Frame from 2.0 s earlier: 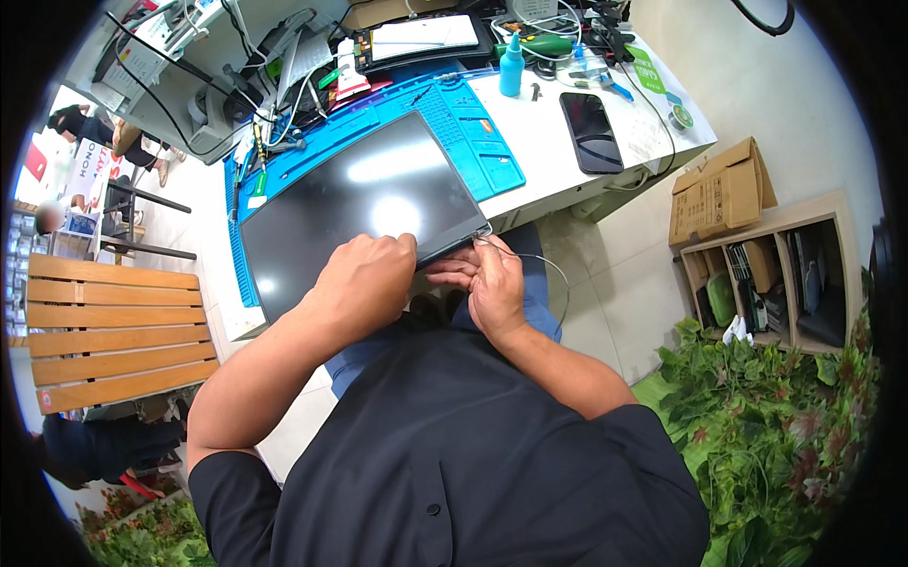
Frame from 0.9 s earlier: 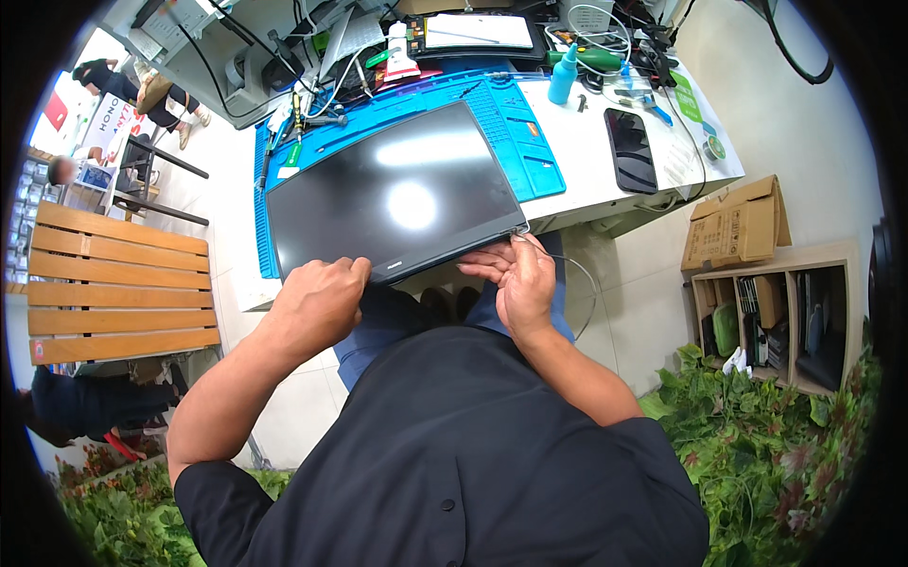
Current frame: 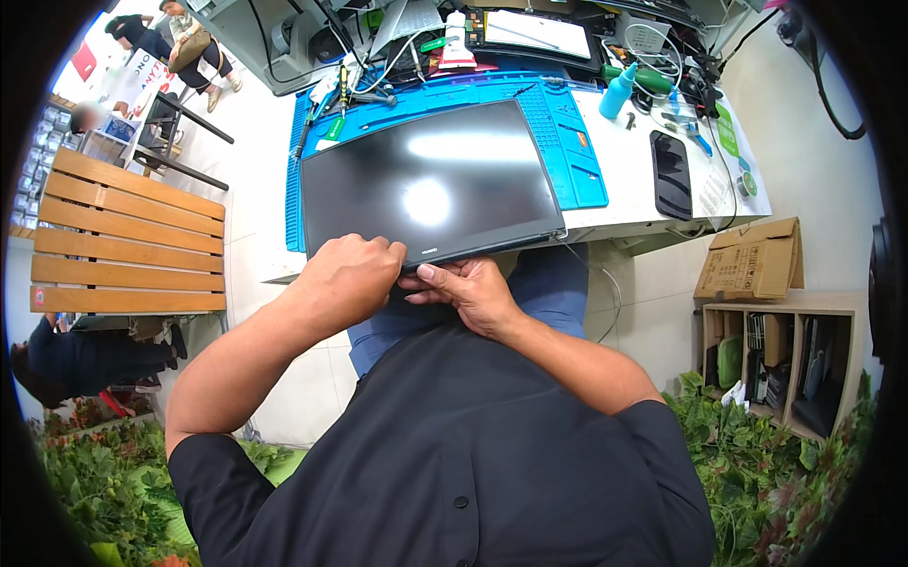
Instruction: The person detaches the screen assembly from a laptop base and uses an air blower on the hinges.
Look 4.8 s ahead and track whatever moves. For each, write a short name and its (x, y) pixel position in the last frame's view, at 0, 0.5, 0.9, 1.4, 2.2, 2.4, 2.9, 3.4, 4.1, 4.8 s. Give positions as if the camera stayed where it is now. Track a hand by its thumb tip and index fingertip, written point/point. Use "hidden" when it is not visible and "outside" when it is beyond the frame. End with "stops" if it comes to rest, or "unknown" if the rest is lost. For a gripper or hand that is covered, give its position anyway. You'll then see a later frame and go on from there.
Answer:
left hand: (372, 281)/(379, 266) (381, 281)/(386, 270) (386, 272)/(389, 268) (386, 272)/(391, 267) (355, 284)/(363, 274) (356, 284)/(364, 273) (344, 288)/(359, 271) (339, 290)/(359, 270) (347, 298)/(360, 269) (502, 248)/(497, 233)
right hand: (425, 267)/(413, 260) (416, 315)/(435, 305) (457, 261)/(460, 254) (469, 269)/(475, 265) (464, 263)/(474, 260) (465, 263)/(472, 257) (469, 267)/(471, 256) (526, 245)/(532, 234) (533, 244)/(540, 243) (546, 244)/(539, 220)

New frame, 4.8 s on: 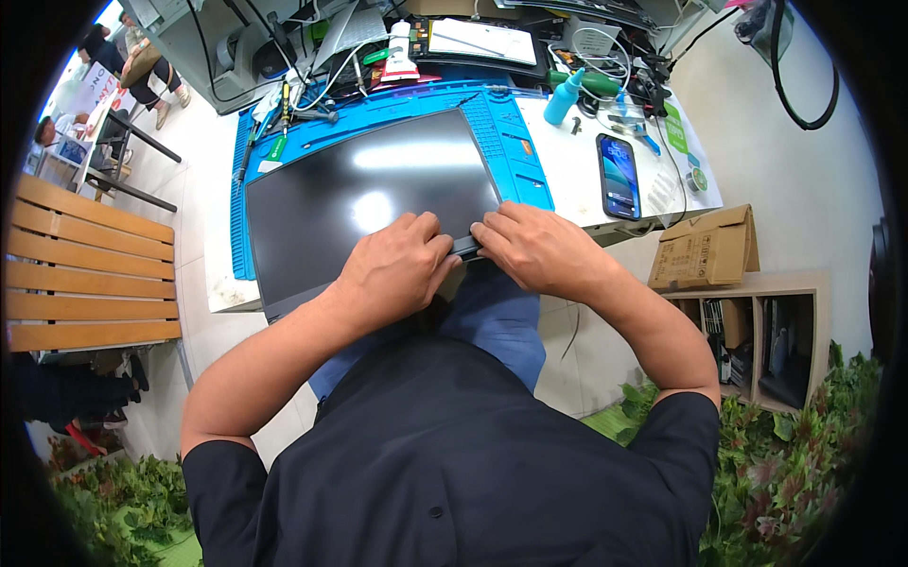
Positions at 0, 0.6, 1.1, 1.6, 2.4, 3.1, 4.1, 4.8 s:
right hand: (492, 256)/(484, 232) (522, 218)/(517, 207) (494, 226)/(512, 230) (509, 214)/(517, 226) (503, 217)/(512, 216) (500, 215)/(514, 220) (499, 211)/(508, 213) (497, 208)/(505, 208)

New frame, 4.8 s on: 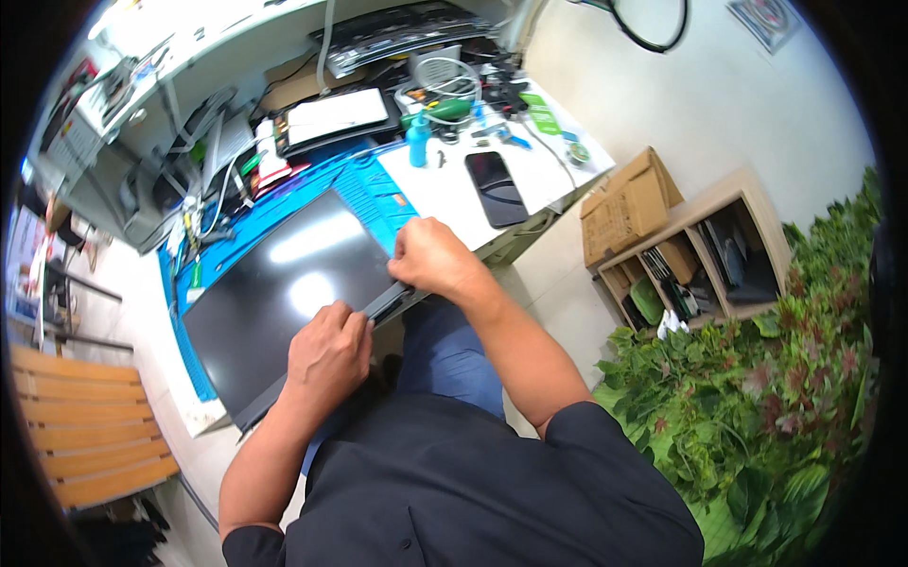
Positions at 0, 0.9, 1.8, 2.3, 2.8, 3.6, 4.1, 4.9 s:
black laptop screen assembly: (291, 298) (288, 302) (291, 305) (292, 313) (294, 329) stops
left hand: (367, 327)/(360, 329) (370, 330)/(362, 329) (199, 351)/(184, 354) (232, 408)/(233, 390) (314, 443)/(299, 420) (350, 230)/(357, 216) (351, 225)/(357, 217) (357, 222)/(358, 214)
right hand: (397, 263)/(405, 261) (400, 262)/(410, 263) (402, 264)/(414, 266) (411, 257)/(423, 257) (365, 215)/(374, 213) (370, 218)/(375, 217) stops

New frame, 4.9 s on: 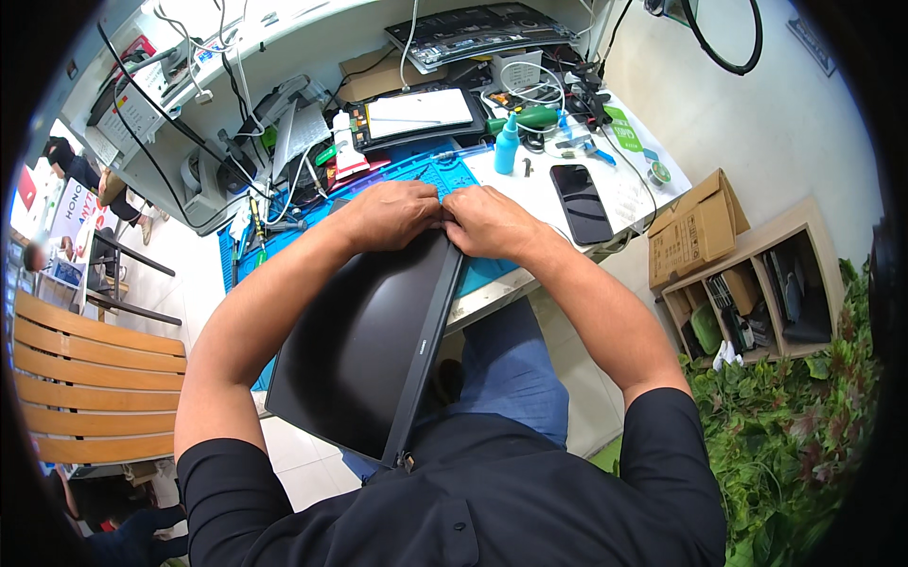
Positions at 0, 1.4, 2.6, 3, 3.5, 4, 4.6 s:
left hand: (435, 225)/(436, 217) (421, 228)/(432, 221) (420, 222)/(428, 215) (417, 222)/(420, 219) (405, 225)/(418, 215) (410, 222)/(419, 216) (414, 224)/(425, 214)

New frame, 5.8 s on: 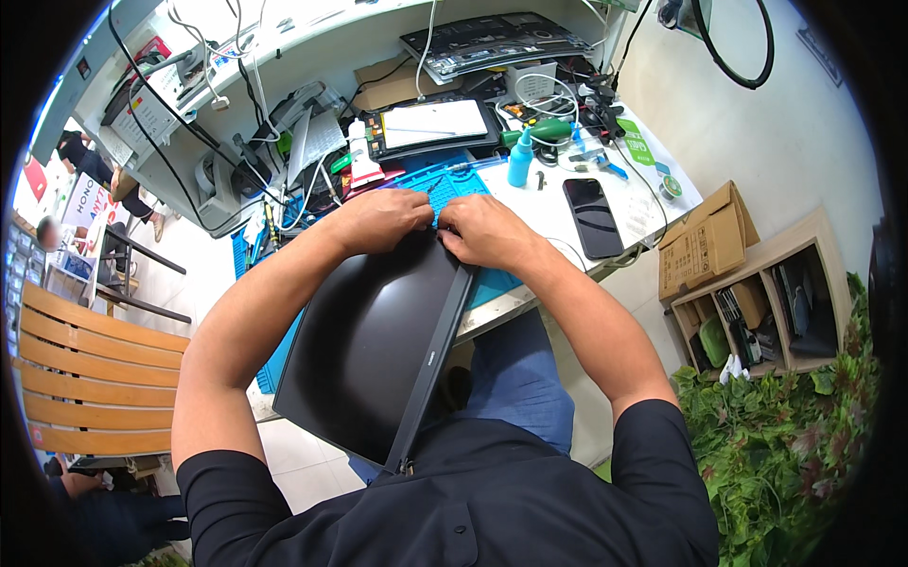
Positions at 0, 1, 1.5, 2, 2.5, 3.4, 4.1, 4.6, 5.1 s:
left hand: (416, 229)/(421, 224) (406, 224)/(408, 220) (380, 219)/(388, 212) (408, 228)/(414, 220) (400, 224)/(410, 215) (383, 219)/(389, 215) stops
right hand: (448, 234)/(450, 229) (440, 228)/(445, 227) (439, 229)/(443, 227) (429, 226)/(434, 222) (430, 226)/(435, 224) (416, 223)/(422, 223) (418, 224)/(417, 224) stops

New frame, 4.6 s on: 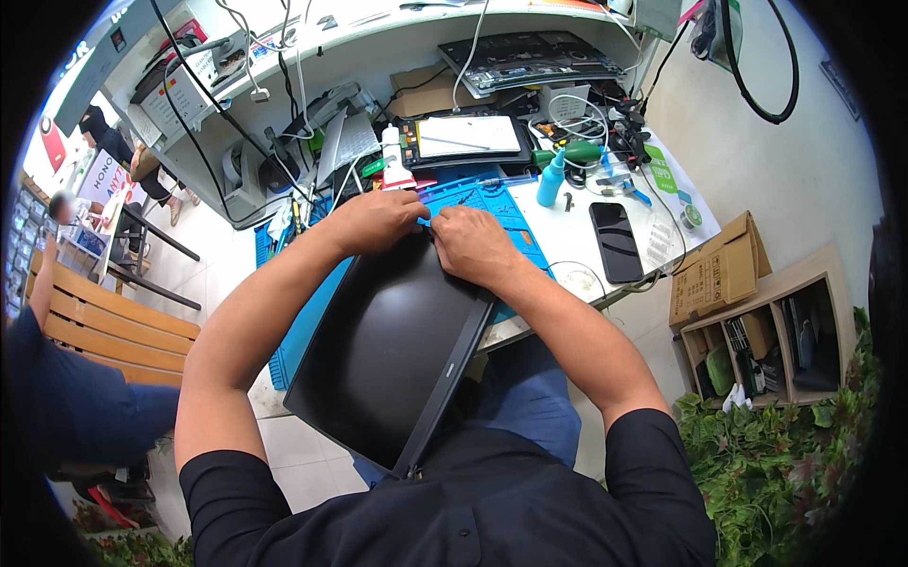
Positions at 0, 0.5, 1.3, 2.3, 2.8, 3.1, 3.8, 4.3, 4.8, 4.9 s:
left hand: (410, 227)/(414, 221) (409, 226)/(414, 219) (393, 221)/(400, 216) (385, 217)/(392, 211) (383, 217)/(389, 199) (382, 223)/(374, 219) (378, 220)/(378, 214) stops
right hand: (441, 236)/(444, 234) (442, 234)/(441, 231) (431, 232)/(439, 233) (428, 230)/(436, 229) (402, 219)/(409, 216) (402, 216)/(409, 215) (412, 218)/(415, 216) (408, 219)/(408, 214) stops

